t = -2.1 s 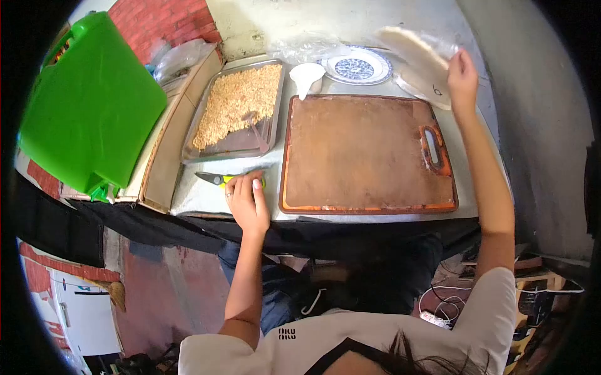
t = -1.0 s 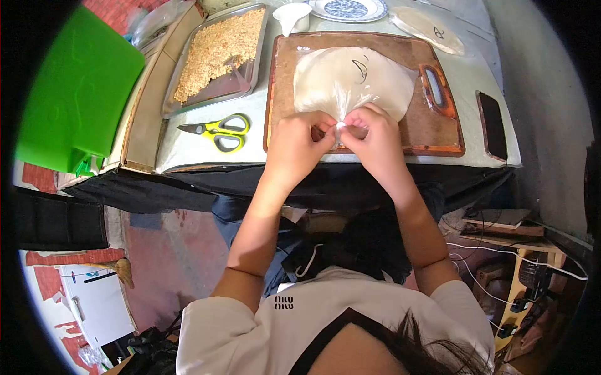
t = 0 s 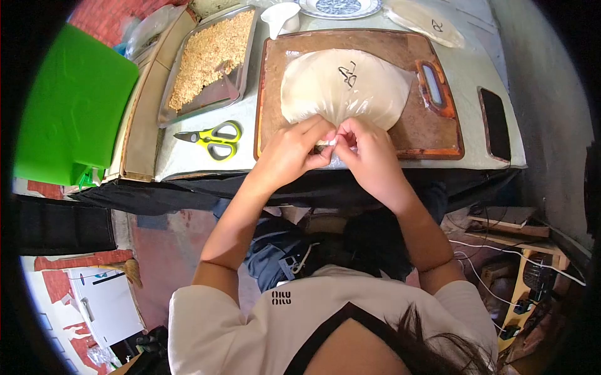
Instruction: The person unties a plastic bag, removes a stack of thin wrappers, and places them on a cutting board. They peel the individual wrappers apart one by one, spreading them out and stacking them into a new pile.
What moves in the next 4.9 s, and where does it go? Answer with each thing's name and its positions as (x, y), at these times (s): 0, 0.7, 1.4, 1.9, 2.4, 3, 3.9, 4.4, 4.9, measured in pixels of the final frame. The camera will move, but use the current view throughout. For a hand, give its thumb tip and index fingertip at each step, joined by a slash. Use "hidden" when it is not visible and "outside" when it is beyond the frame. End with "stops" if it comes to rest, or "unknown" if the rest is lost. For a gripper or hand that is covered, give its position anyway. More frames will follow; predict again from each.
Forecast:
stack of thin round wrappers: (345, 89) (342, 87) (334, 92) (334, 95) (336, 94) (338, 88) (337, 93) stops
left hand: (326, 149)/(326, 136) (327, 167)/(328, 148) (328, 161)/(331, 143) (326, 159)/(326, 145) (331, 161)/(329, 145) (342, 149)/(332, 133) (327, 157)/(323, 149) (336, 149)/(328, 136) (327, 155)/(327, 142)
right hand: (336, 142)/(344, 139) (329, 159)/(342, 149) (335, 150)/(348, 149) (343, 149)/(350, 146) (336, 156)/(345, 151) (339, 139)/(348, 139) (334, 153)/(345, 149) (334, 141)/(345, 140) (336, 147)/(344, 142)

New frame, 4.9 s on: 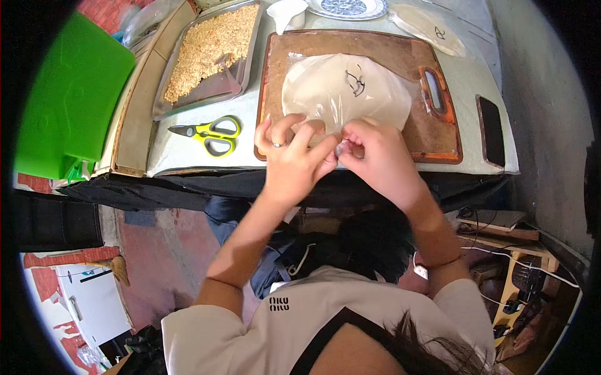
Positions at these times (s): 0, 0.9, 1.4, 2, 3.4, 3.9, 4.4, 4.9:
clear plastic bag marked 25: (347, 94) (348, 93) (348, 93) (349, 92) (347, 102) (338, 123) (332, 130) (332, 140)
left hand: (332, 155)/(333, 142) (339, 149)/(329, 131) (344, 148)/(338, 136) (339, 150)/(334, 138) (338, 143)/(329, 140) (315, 174)/(302, 155) (257, 185)/(271, 148) (280, 181)/(293, 157)
right hand: (343, 148)/(351, 142) (347, 141)/(358, 139) (360, 136)/(364, 135) (348, 138)/(354, 134) (362, 151)/(364, 139) (354, 169)/(359, 157) (363, 172)/(373, 162) (369, 191)/(363, 187)

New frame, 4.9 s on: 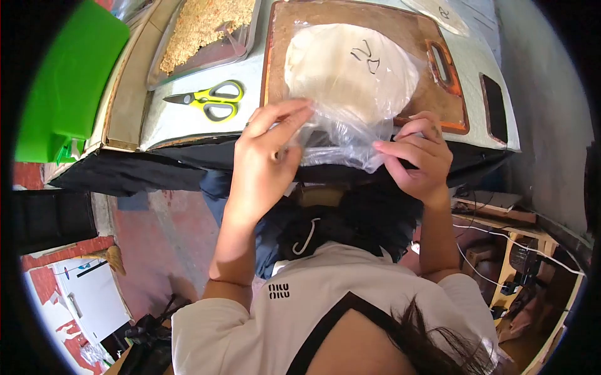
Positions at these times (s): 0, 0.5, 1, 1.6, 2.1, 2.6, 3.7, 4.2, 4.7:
clear plastic bag marked 25: (349, 96) (373, 85) (376, 105) (427, 107) (444, 100) (441, 58) (446, 84) (434, 67) (429, 30)
stack of thin round wrappers: (350, 73) (351, 75) (354, 85) (374, 86) (390, 88) (493, 109) (556, 154) (537, 144) (505, 49)
left hand: (291, 140)/(308, 112) (362, 177)/(412, 155) (312, 37)/(304, 30) (322, 59)/(304, 60) (325, 40)/(314, 39) (333, 10)/(326, 9) (435, 36)/(418, 21) (403, 35)/(417, 15) (399, 7)/outside
right hand: (385, 152)/(381, 145) (336, 134)/(330, 112) (353, 138)/(345, 119) (411, 140)/(406, 124) (433, 137)/(429, 125) (524, 137)/(524, 123) unknown

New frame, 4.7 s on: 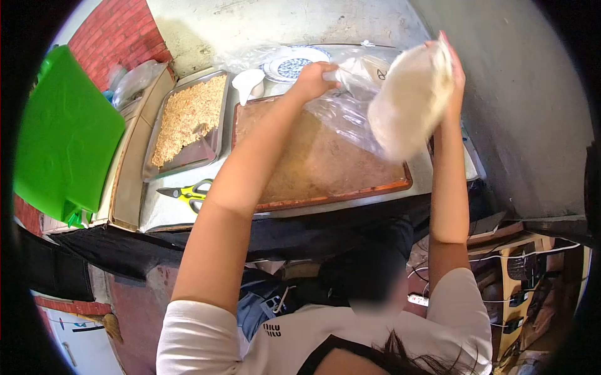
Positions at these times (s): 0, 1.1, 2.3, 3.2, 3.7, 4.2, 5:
clear plastic bag marked 25: (349, 111) (331, 158) (319, 149) stops
stack of thin round wrappers: (410, 101) (355, 123) (355, 123) (355, 123) (355, 123) (355, 123) (364, 128)
thin round wrapper sheet: hidden hidden (356, 135) (351, 125) (354, 118) (354, 111) (367, 109)
left hand: (334, 89)/(339, 67) (330, 165)/(296, 112) (359, 184)/(344, 154) (363, 175)/(343, 146) (331, 140)/(333, 127) (335, 132)/(335, 125) (358, 113)/(324, 95)
right hand: (431, 52)/(438, 35) (408, 104)/(402, 98) (361, 139)/(362, 134) (358, 116)/(357, 104) (350, 110)/(353, 104) (368, 102)/(375, 103) (377, 86)/(382, 89)

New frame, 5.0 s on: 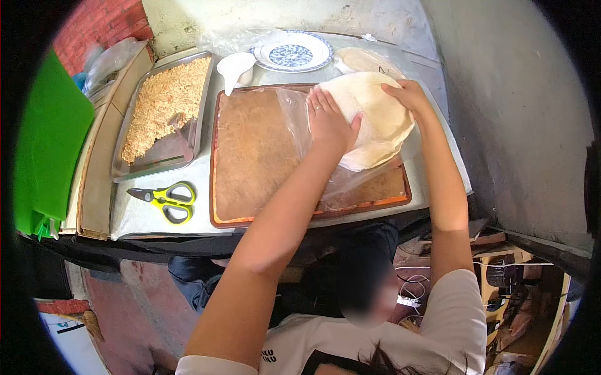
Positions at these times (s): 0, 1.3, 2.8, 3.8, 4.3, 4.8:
stack of thin round wrappers: (364, 131) hidden (383, 114) stops
thin round wrapper sheet: (366, 109) (290, 151) (269, 177) (265, 167) stops
left hand: (359, 114)/(322, 90) (185, 180)/(243, 149) (228, 206)/(227, 186) (230, 205)/(232, 196) (256, 209)/(260, 206) (252, 210)/(258, 209)
right hand: (381, 87)/(384, 89) (332, 101)/(324, 94) (281, 224)/(274, 213) (265, 204)/(266, 203) (269, 197)/(266, 201) (267, 222)/(264, 202)

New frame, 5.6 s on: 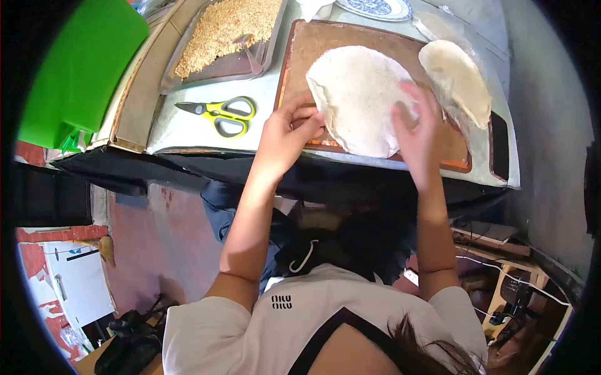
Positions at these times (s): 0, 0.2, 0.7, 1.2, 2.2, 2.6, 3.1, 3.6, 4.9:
thin round wrapper sheet: (362, 99) (365, 95) (366, 95) (367, 97) (362, 103) (360, 103) (360, 103) (360, 110) (356, 129)
left hand: (321, 115)/(314, 95) (326, 112)/(308, 94) (313, 107)/(304, 90) (316, 109)/(299, 74) (318, 123)/(293, 78) (326, 99)/(319, 115) (320, 108)/(307, 103) (312, 125)/(309, 99) (313, 115)/(314, 101)
right hand: (396, 112)/(402, 88) (348, 130)/(346, 121) (334, 143)/(337, 131) (332, 110)/(337, 108) (342, 109)/(350, 114) (341, 113)/(350, 117) (343, 121)/(349, 108) (359, 110)/(355, 101) (374, 109)/(365, 99)

